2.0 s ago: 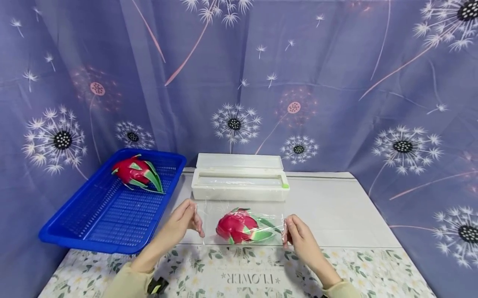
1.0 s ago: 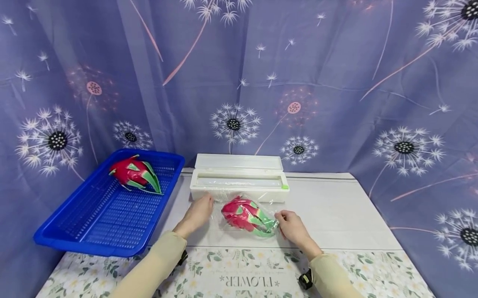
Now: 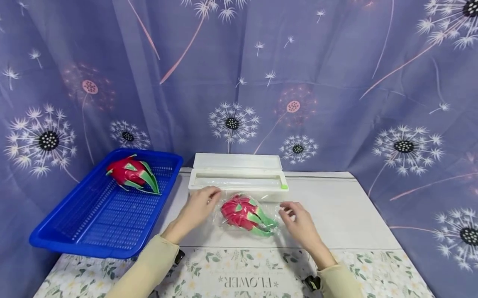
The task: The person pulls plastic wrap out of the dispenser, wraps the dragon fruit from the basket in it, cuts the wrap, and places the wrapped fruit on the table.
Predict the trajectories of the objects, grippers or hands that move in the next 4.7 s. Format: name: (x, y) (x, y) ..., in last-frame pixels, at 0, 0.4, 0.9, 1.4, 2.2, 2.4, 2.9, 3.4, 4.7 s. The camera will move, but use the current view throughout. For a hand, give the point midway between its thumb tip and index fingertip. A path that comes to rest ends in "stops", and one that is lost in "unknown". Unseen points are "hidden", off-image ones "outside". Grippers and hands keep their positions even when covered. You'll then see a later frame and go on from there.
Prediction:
left hand: (227, 196) (237, 211) (239, 209) (239, 211) (210, 208) (214, 211) (225, 216) (228, 215) (261, 230)
right hand: (280, 209) (250, 215) (251, 214) (251, 215) (280, 215) (274, 216) (274, 220) (271, 220) (278, 217)

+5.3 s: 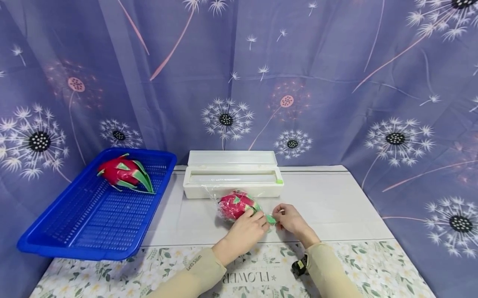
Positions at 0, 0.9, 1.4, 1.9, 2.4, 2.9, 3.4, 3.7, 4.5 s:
clear plastic wrap sheet: (240, 206) (239, 205) (239, 205) (238, 206) (237, 205) (236, 205) (235, 206) (235, 206) (229, 203)
left hand: (266, 229) (272, 220) (275, 217) (268, 216) (270, 215) (268, 222) (267, 226) (267, 225) (285, 211)
right hand: (276, 214) (275, 222) (275, 223) (279, 217) (277, 216) (276, 220) (277, 220) (276, 219) (289, 183)

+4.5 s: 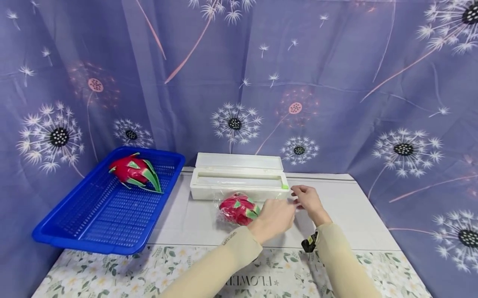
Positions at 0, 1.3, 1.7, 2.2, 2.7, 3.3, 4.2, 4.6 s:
left hand: (290, 215) (291, 187) (288, 184) (282, 181) (278, 182) (279, 182) (276, 182) (274, 182)

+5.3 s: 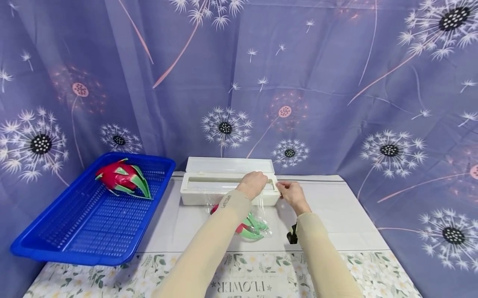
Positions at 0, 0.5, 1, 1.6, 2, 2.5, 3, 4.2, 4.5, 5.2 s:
clear plastic wrap sheet: (230, 215) (230, 215) (230, 215) (230, 215) (230, 215) (230, 215) (230, 215) (232, 210) (233, 210) (235, 206)
left hand: (263, 185) (240, 183) (213, 185) (202, 185) (186, 187) (185, 186) (190, 188) (209, 196) (210, 196) (213, 201)
right hand: (279, 184) (280, 183) (280, 183) (280, 184) (280, 183) (280, 184) (283, 183) (255, 197) (259, 195) (259, 202)

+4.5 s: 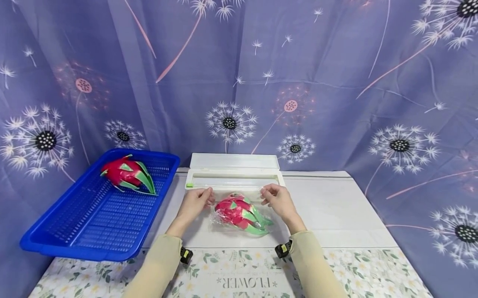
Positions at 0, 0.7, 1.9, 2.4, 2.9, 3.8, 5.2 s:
left hand: (215, 193) (218, 197) (228, 219) (227, 209) (230, 191) (236, 198) (231, 211)
right hand: (264, 192) (264, 199) (247, 220) (250, 212) (246, 192) (239, 199) (270, 222)

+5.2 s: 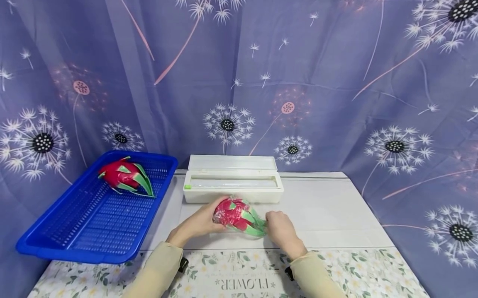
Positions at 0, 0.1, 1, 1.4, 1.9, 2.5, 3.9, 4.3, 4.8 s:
right hand: (268, 223) (268, 223) (258, 222) stops

